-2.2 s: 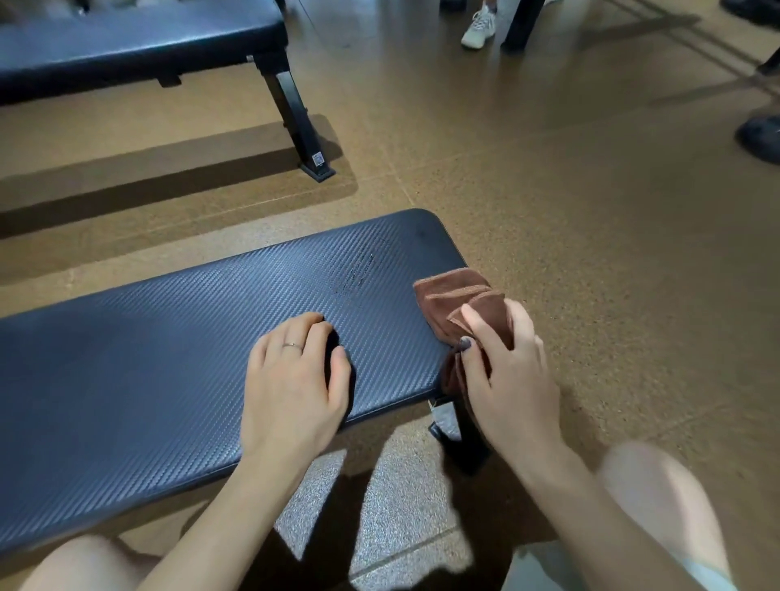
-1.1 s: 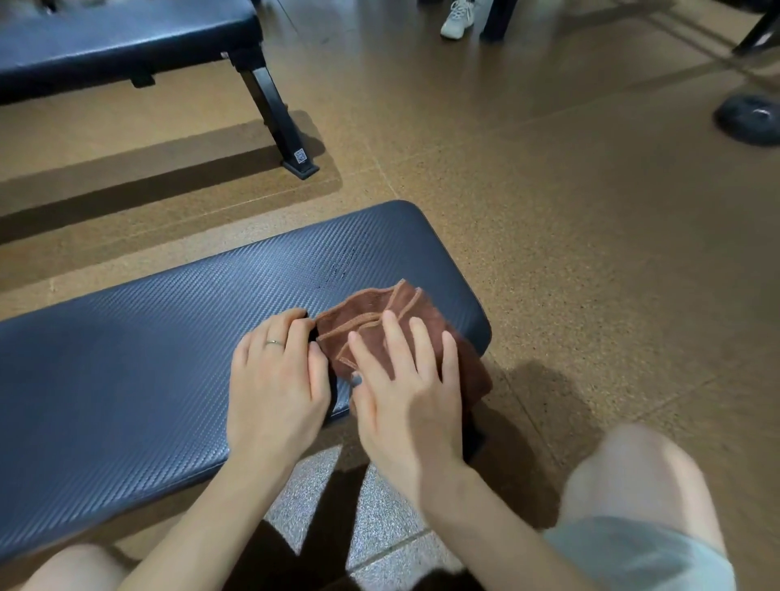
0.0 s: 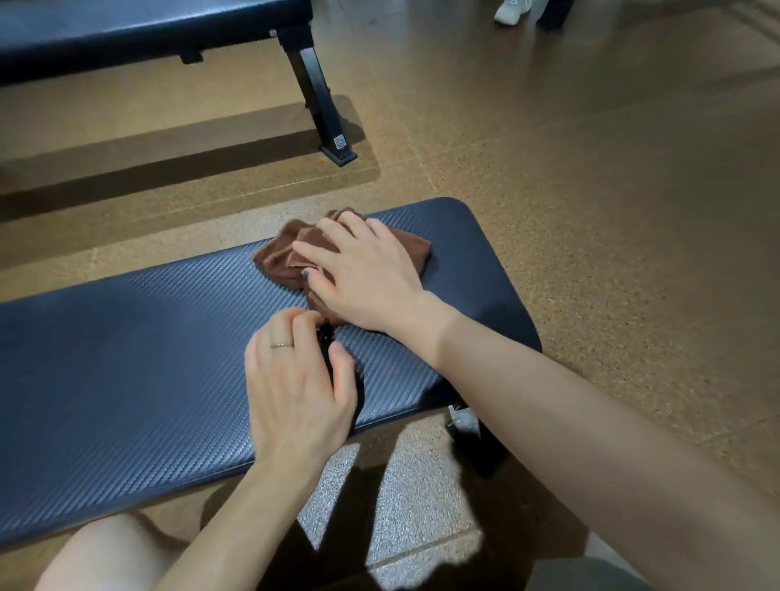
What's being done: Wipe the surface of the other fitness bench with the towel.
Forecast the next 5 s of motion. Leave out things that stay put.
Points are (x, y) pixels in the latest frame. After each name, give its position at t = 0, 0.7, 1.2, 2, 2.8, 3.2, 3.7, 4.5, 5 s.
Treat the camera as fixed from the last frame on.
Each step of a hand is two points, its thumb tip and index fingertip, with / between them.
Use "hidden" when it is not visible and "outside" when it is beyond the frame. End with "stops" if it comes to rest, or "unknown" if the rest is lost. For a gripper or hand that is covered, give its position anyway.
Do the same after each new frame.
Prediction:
brown towel: (327, 256) (467, 288) (477, 255) (410, 354) (326, 316) (458, 294) (285, 373) hidden hidden
left hand: (326, 344)/(316, 331) (338, 347)/(333, 339) (334, 345)/(330, 341) (288, 336)/(302, 333) (223, 341)/(243, 315) (183, 361)/(199, 346) (167, 357)/(192, 338) unknown
right hand: (318, 272)/(313, 253) (468, 296)/(470, 268) (488, 255)/(483, 231) (411, 374)/(413, 350) (281, 358)/(271, 335) (455, 305)/(449, 278) (247, 412)/(243, 386) unknown

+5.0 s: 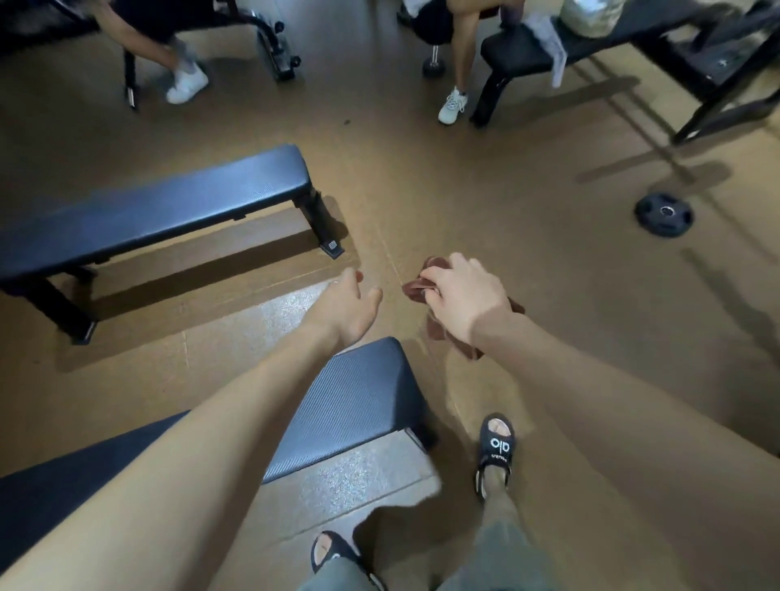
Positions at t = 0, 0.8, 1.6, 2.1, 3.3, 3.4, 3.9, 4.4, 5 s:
brown towel: (441, 299) (476, 145) (324, 60) (279, 75) (279, 168) (280, 169) (277, 162) (282, 151) (291, 151)
left hand: (376, 284)/(360, 275) (401, 176)/(379, 179) (288, 89)/(276, 102) (246, 90)/(241, 103) (261, 178)/(259, 176) stops
right hand: (430, 282)/(427, 274) (463, 126)/(455, 128) (312, 51)/(312, 57) (273, 70)/(271, 73) (276, 174)/(272, 170) (276, 176)/(271, 171) (275, 167)/(271, 164) (281, 152)/(279, 148) (290, 147)/(287, 142)

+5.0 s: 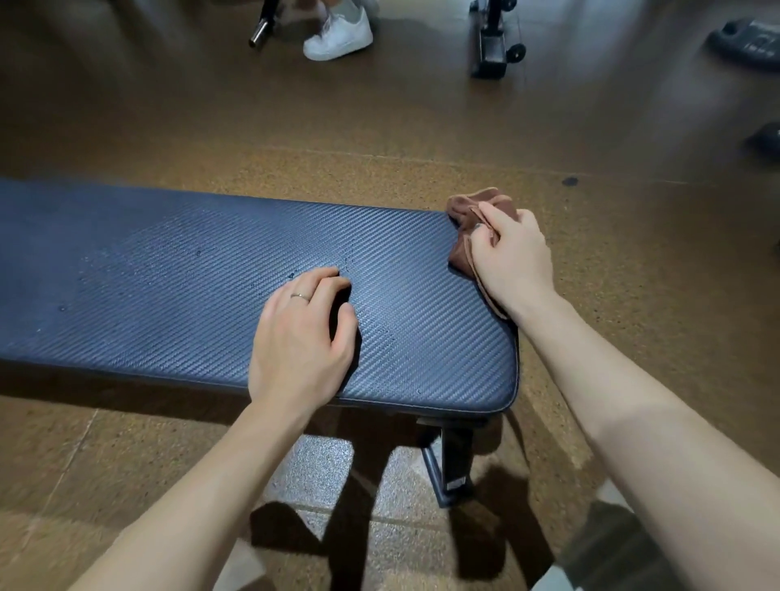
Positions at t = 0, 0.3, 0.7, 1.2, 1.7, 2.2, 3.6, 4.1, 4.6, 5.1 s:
brown towel: (479, 238) (498, 321) (471, 242) (344, 309) (389, 346) (403, 360) (416, 234) (368, 220) (252, 252) (245, 218)
left hand: (343, 303)/(343, 285) (344, 303)/(344, 285) (338, 301)/(339, 286) (234, 298)/(240, 292) (229, 298)/(242, 291) (187, 289)/(198, 291) (189, 301)/(193, 295) (187, 304)/(196, 293) (187, 307)/(192, 299) (96, 287)/(106, 282)
right hand: (485, 226)/(479, 204) (493, 325)/(498, 283) (469, 253)/(467, 224) (317, 337)/(304, 302) (364, 395)/(341, 352) (395, 408)/(368, 366) (390, 226)/(398, 215) (346, 206)/(348, 197) (215, 270)/(225, 246) (221, 218)/(214, 201)

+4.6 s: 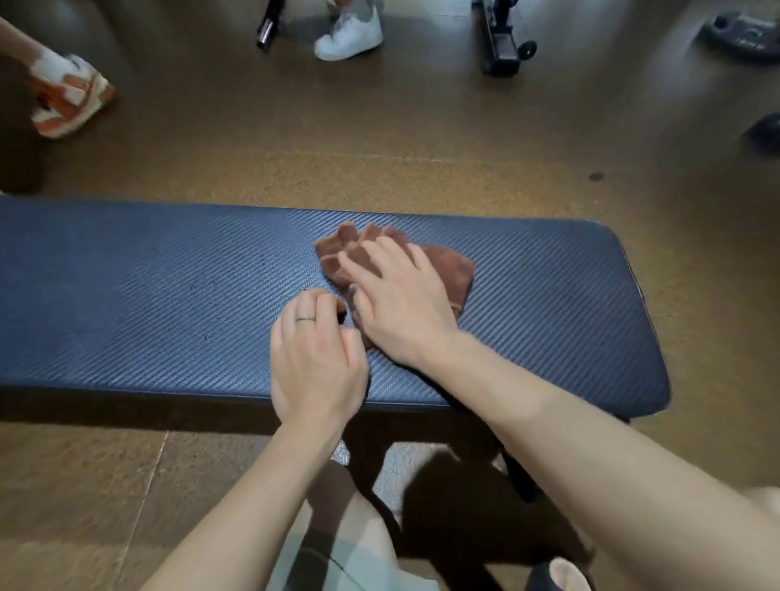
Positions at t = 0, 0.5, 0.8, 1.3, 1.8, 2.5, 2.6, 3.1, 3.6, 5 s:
brown towel: (388, 271) (361, 235) (365, 294) (323, 251) (245, 334) (213, 353) (268, 356) (193, 330) (182, 269) (156, 215)
left hand: (337, 330)/(337, 321) (245, 315)/(246, 308) (243, 316)/(246, 306) (216, 315)/(222, 310) (145, 310)/(160, 316) (80, 297)/(97, 304) (79, 297)/(94, 304) (89, 300)/(108, 293) (84, 300)/(94, 282) (62, 294)/(82, 289)
right hand: (360, 291)/(353, 265) (343, 237)/(326, 220) (351, 324)/(323, 303) (301, 269)/(292, 251) (208, 368)/(195, 333) (197, 396)/(180, 363) (246, 395)/(233, 359) (163, 365)/(154, 328) (146, 272)/(150, 255) (106, 208)/(121, 202)

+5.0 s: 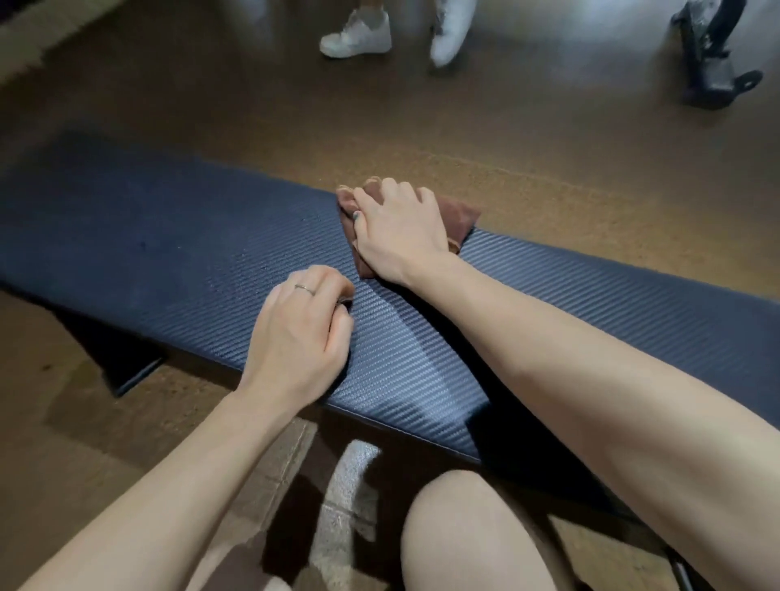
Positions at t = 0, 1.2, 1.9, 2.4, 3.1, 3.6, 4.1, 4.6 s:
brown towel: (400, 225) (318, 275) (256, 323) (209, 326) (178, 297) (181, 268) (220, 259) (317, 219)
left hand: (337, 304)/(346, 299) (231, 279)/(244, 270) (172, 268)/(197, 263) (101, 281)/(119, 260) stops
right hand: (364, 212)/(366, 205) (294, 284)/(283, 262) (222, 365)/(206, 326) (196, 359)/(160, 325) (143, 328)/(127, 301) (148, 278)/(139, 263) (191, 265)/(182, 244) (293, 220)/(289, 200)

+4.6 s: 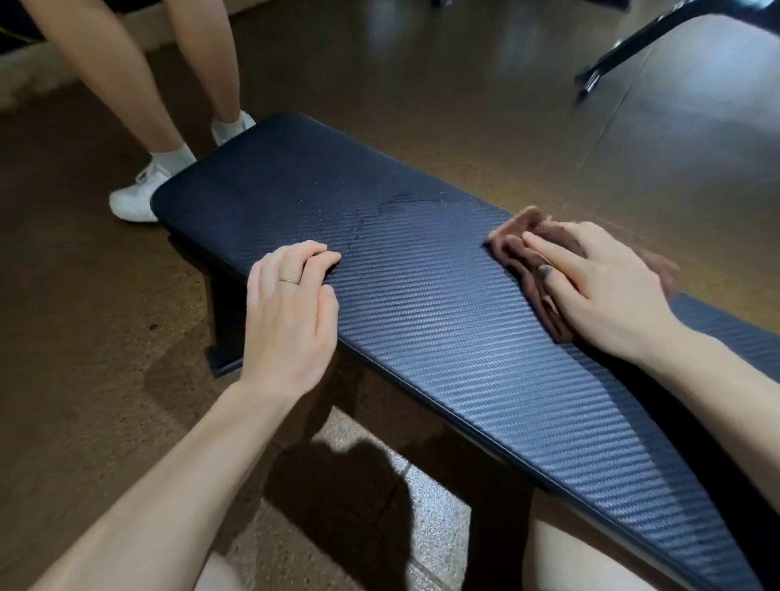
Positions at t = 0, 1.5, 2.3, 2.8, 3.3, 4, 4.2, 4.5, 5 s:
brown towel: (567, 268) (348, 230) (260, 197) (275, 244) (289, 256) (228, 224) (200, 195) (287, 235) (229, 157)
left hand: (319, 283)/(329, 258) (233, 239)/(223, 210) (182, 217)/(158, 184) (182, 221)/(155, 184) (220, 265)/(167, 219) (209, 270)/(171, 222) (189, 251)/(171, 225) (166, 205)/(138, 183) (204, 204)/(150, 188)
right hand: (543, 263)/(525, 236) (328, 230)/(319, 209) (228, 200)/(229, 182) (245, 275)/(228, 245) (266, 288)/(243, 253) (199, 246)/(187, 218) (151, 211)/(146, 194) (272, 255)/(248, 233) (192, 144)/(201, 156)

